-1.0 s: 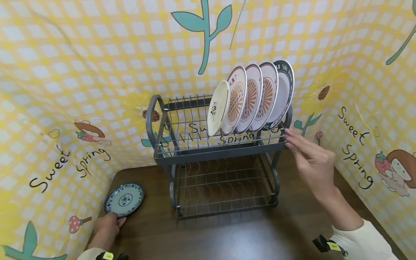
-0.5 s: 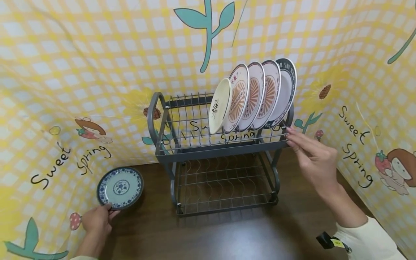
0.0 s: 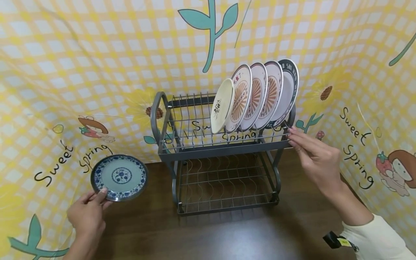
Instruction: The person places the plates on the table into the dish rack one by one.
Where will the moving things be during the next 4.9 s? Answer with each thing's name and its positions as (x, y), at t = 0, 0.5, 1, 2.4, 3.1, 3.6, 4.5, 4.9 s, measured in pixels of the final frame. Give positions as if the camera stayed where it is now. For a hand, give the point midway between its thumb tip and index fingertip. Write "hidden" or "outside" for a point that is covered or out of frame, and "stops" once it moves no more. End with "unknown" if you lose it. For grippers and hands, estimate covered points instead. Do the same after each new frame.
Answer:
blue floral patterned plate: (120, 177) (125, 172) (145, 164) (224, 163) (240, 131) hidden hidden (200, 81)
left hand: (101, 186) (98, 172) (115, 164) (187, 157) (181, 144) stops
right hand: (281, 139) (283, 139) (282, 140) (244, 161) (264, 152) unknown

